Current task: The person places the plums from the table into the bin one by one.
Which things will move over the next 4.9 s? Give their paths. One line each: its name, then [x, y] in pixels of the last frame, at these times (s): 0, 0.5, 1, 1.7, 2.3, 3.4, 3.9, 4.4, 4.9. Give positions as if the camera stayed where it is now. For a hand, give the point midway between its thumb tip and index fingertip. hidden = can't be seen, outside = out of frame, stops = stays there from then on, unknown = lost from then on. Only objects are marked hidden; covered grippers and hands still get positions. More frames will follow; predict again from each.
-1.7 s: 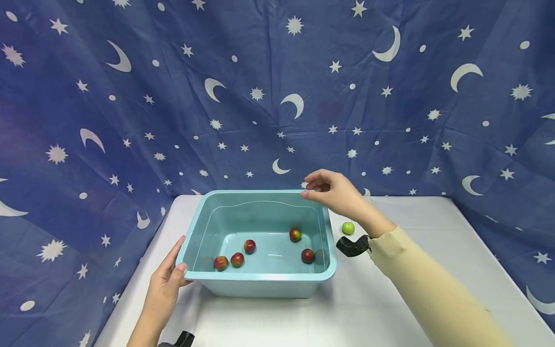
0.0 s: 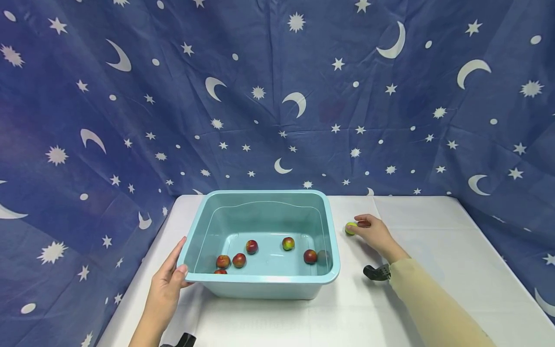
bright green plum: [350, 228] [351, 228] [352, 228] [357, 214] [350, 195] [308, 185] [280, 192] [270, 218] [271, 228]
right hand: [350, 222] [349, 226] [350, 226] [354, 213] [346, 196] [304, 186] [277, 194] [269, 219] [272, 230]

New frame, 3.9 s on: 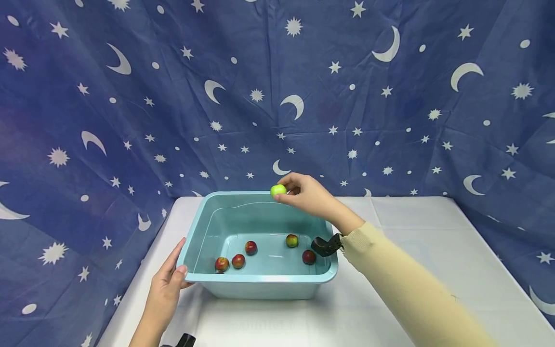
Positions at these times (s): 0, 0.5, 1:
bright green plum: [278, 192] [269, 218] [271, 227]
right hand: [275, 194] [268, 220] [271, 230]

